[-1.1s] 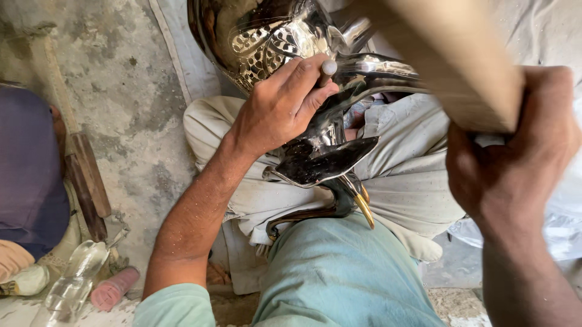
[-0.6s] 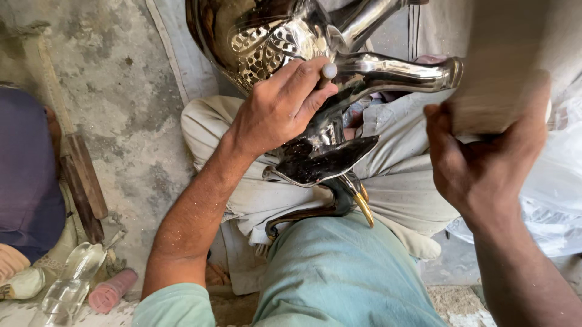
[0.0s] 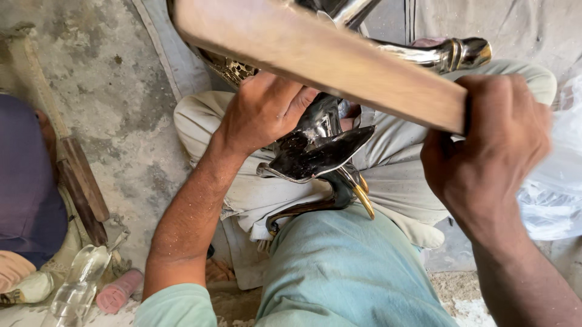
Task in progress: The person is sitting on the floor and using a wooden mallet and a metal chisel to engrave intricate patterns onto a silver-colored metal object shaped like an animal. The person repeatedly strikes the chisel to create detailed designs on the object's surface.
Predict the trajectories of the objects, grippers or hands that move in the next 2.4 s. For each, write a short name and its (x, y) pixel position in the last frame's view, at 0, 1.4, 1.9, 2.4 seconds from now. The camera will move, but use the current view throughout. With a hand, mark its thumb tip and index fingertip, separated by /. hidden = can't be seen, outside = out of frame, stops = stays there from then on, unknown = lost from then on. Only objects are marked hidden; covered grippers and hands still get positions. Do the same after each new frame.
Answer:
flat wooden mallet: (336, 64) (334, 47) (368, 71) (490, 92)
metal chisel: hidden (290, 90) (281, 62) (270, 24)
silver metal elephant statue: (305, 102) (303, 85) (298, 48) (318, 47)
left hand: (321, 92)/(315, 64) (306, 95)/(298, 83) (306, 87)/(299, 67) (297, 46)/(278, 19)
right hand: (455, 110)/(460, 103) (443, 82)/(441, 63) (450, 74)/(447, 60) (442, 129)/(464, 127)

